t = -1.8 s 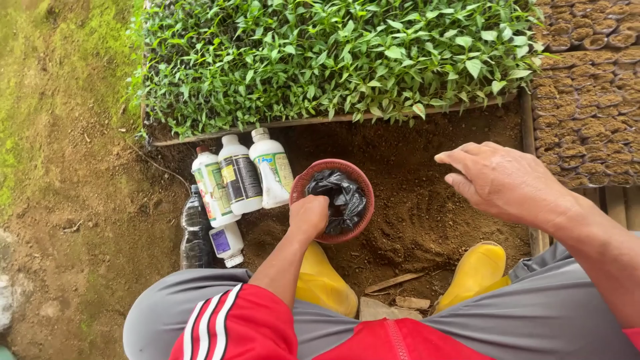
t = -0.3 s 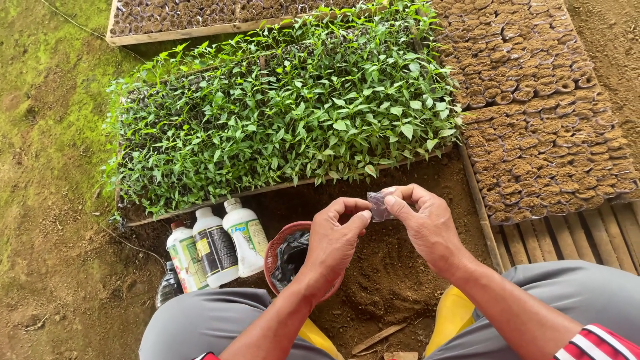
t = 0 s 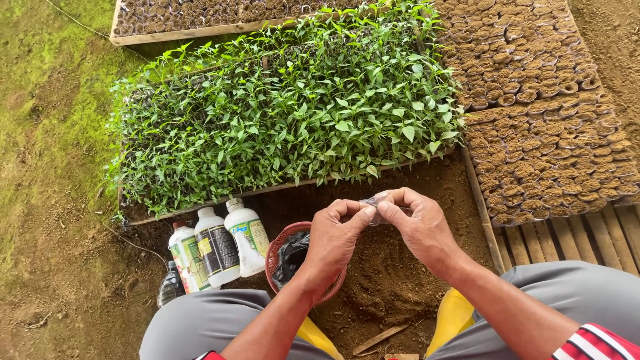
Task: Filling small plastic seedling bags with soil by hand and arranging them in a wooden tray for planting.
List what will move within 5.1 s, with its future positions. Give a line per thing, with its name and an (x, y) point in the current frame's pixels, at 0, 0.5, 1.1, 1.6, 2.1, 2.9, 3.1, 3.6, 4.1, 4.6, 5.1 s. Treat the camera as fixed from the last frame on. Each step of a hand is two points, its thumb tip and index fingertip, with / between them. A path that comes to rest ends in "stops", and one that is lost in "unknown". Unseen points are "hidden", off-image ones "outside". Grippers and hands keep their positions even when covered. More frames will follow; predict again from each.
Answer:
small clear plastic seedling bag: (377, 207) (371, 206) (370, 205) (369, 202) (293, 168) (280, 161) (287, 169) (330, 197) (377, 232) (385, 232) (380, 229)
left hand: (375, 208)/(376, 204) (363, 204)/(366, 205) (359, 201)/(361, 201) (359, 203)/(366, 192) (294, 189)/(290, 166) (272, 181)/(279, 157) (277, 191)/(283, 167) (317, 219)/(331, 192) (365, 248)/(381, 239) (372, 252)/(383, 250) (374, 244)/(389, 237)
right hand: (379, 201)/(382, 211) (380, 202)/(379, 210) (378, 203)/(381, 212) (378, 200)/(378, 209) (362, 220)/(351, 209) (333, 252)/(321, 232) (345, 267)/(335, 244) (363, 254)/(365, 260) (416, 178)/(399, 197) (407, 191)/(403, 215) (413, 196)/(385, 223)

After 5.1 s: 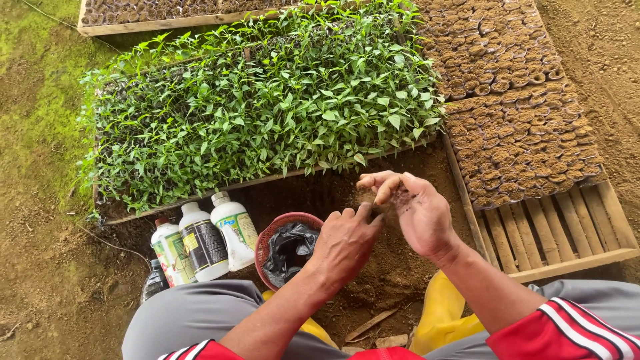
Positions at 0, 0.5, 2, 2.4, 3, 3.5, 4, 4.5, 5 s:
small clear plastic seedling bag: (372, 212) (373, 205) (362, 196) (349, 190) (355, 197) (384, 222) (388, 227) (362, 201) (364, 200)
left hand: (367, 227)/(381, 220) (365, 221)/(378, 209) (375, 208)/(372, 183) (366, 199)/(363, 175) (375, 210)/(370, 183) (395, 238)/(397, 215) (403, 244)/(401, 230) (395, 216)/(389, 199) (386, 216)/(386, 191)
right hand: (405, 175)/(379, 202) (392, 195)/(375, 197) (388, 189)/(382, 167) (383, 294)/(368, 259) (373, 254)/(378, 268) (427, 150)/(421, 179) (401, 181)/(397, 213) (401, 190)/(363, 179) (394, 201)/(356, 204)

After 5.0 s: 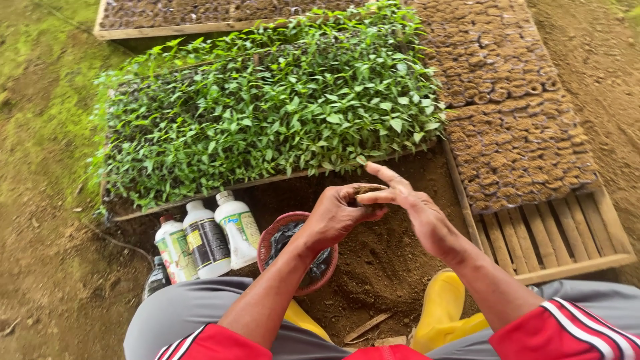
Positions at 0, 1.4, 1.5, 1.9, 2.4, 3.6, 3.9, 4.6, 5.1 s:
small clear plastic seedling bag: (367, 195) (379, 212) (383, 212) (535, 154) (508, 219) (484, 215) stops
left hand: (388, 210)/(388, 187) (385, 230)/(382, 178) (387, 233)/(385, 177) (375, 227)/(366, 183) (380, 223)/(368, 191) (363, 219)/(359, 212) (338, 217)/(340, 200) (306, 263)/(311, 254) (307, 260)/(304, 261)
right hand: (396, 193)/(360, 197) (385, 223)/(380, 205) (387, 219)/(381, 204) (530, 163)/(534, 147) (510, 223)/(504, 216) (487, 215)/(505, 224) (505, 191)/(495, 160) (385, 235)/(385, 233) (399, 232)/(399, 223)

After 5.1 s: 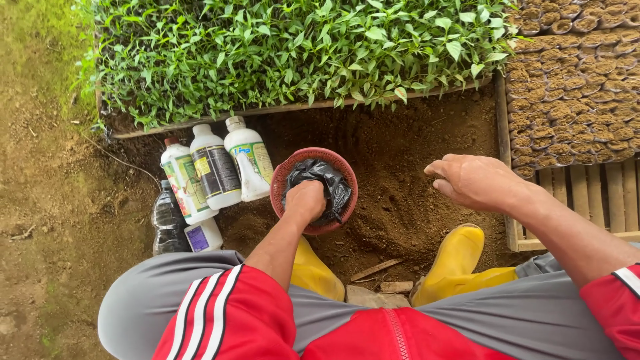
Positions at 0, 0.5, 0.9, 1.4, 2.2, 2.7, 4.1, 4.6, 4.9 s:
small clear plastic seedling bag: hidden (317, 189) (376, 177) (400, 154) (402, 147) (400, 150) (407, 131) (399, 148) (403, 146)
left hand: (318, 199)/(315, 199) (313, 192)/(314, 193) (372, 187)/(372, 182) (387, 159)/(387, 155) (383, 132)/(388, 145) (389, 142)/(390, 145) (390, 127)/(388, 143) (397, 143)/(394, 147) (408, 143)/(404, 149)
right hand: (433, 180)/(432, 170) (440, 181)/(438, 170) (393, 179)/(380, 167) (408, 156)/(411, 160) (413, 143)/(409, 152) (415, 144)/(415, 152) (419, 136)/(416, 142) (409, 150)/(412, 156) (409, 152)/(411, 156)

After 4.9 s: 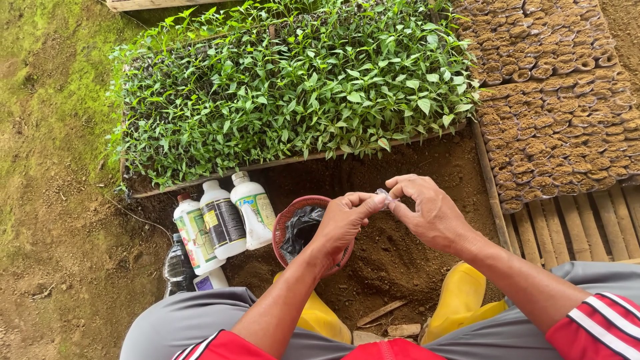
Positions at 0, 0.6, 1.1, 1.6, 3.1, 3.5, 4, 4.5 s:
left hand: (386, 196)/(386, 201) (393, 213)/(389, 203) (387, 204)/(370, 181) (356, 182)/(348, 179) (380, 197)/(378, 199) (378, 192)/(381, 188) (372, 191)/(365, 193) (369, 185)/(379, 198)

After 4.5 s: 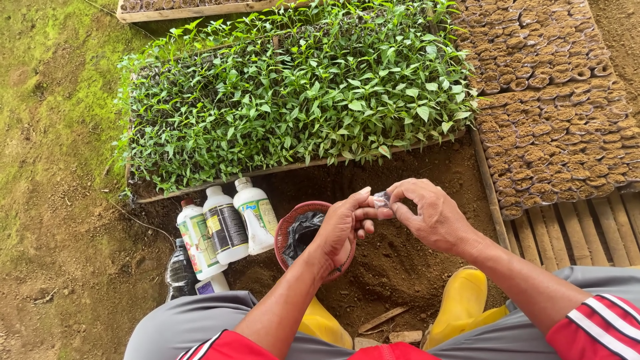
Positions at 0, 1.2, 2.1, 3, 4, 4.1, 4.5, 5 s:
left hand: (370, 190)/(380, 204) (376, 203)/(388, 199) (368, 198)/(377, 185) (372, 207)/(370, 188) (370, 228)/(377, 208) (372, 234)/(382, 216) (379, 233)/(383, 222) (375, 230)/(381, 222)
right hand: (393, 205)/(393, 211) (396, 199)/(396, 202) (398, 197)/(395, 197) (384, 303)/(365, 280) (417, 172)/(404, 188) (419, 161)/(407, 180) (398, 162)/(399, 187) (391, 183)/(376, 200)

